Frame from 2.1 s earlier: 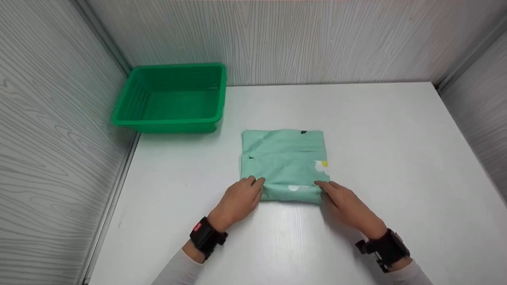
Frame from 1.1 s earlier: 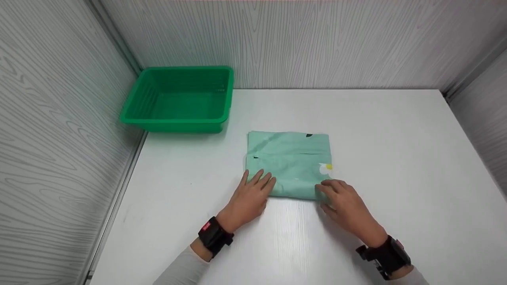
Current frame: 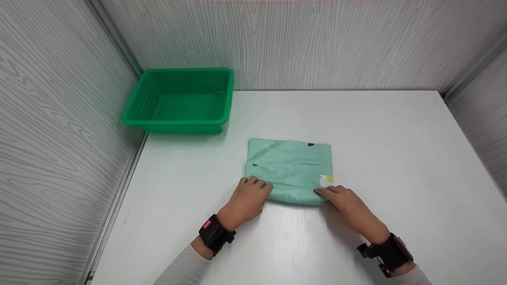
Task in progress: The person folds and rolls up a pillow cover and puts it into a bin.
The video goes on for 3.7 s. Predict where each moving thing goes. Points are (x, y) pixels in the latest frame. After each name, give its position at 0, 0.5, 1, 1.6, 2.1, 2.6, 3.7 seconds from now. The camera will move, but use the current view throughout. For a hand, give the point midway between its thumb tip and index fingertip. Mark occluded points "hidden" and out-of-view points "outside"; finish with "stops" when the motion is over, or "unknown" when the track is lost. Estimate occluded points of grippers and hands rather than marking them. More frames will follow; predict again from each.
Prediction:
left hand: (263, 188) (263, 186) (258, 183) (271, 185) (271, 186) (269, 179) unknown

